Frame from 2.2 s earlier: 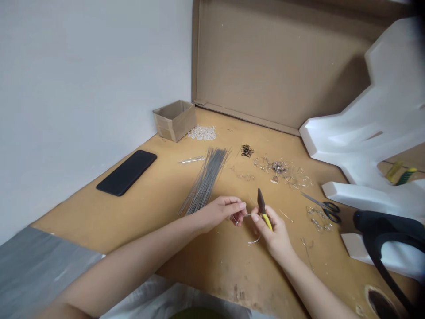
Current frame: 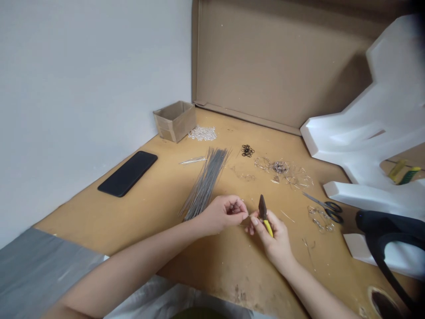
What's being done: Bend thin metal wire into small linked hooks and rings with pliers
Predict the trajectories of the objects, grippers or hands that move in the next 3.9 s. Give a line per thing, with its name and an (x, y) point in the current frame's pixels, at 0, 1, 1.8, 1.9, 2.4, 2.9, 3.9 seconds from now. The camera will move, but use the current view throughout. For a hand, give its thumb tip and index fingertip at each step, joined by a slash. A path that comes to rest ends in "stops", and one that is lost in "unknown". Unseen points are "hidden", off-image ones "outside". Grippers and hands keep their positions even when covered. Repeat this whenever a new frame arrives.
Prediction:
yellow-handled pliers: (265, 220) (268, 208) (265, 212) (264, 212) (261, 214) (262, 213) (264, 212)
thin metal wire piece: (249, 215) (249, 206) (249, 212) stops
left hand: (248, 217)/(243, 217) (241, 197)/(249, 203) (248, 214)/(246, 214) (249, 215)/(244, 215) (248, 217)/(243, 218) (248, 216)/(243, 217) (251, 215)/(246, 219)
right hand: (252, 219)/(252, 222) (258, 212)/(257, 210) (254, 213)/(253, 215) stops

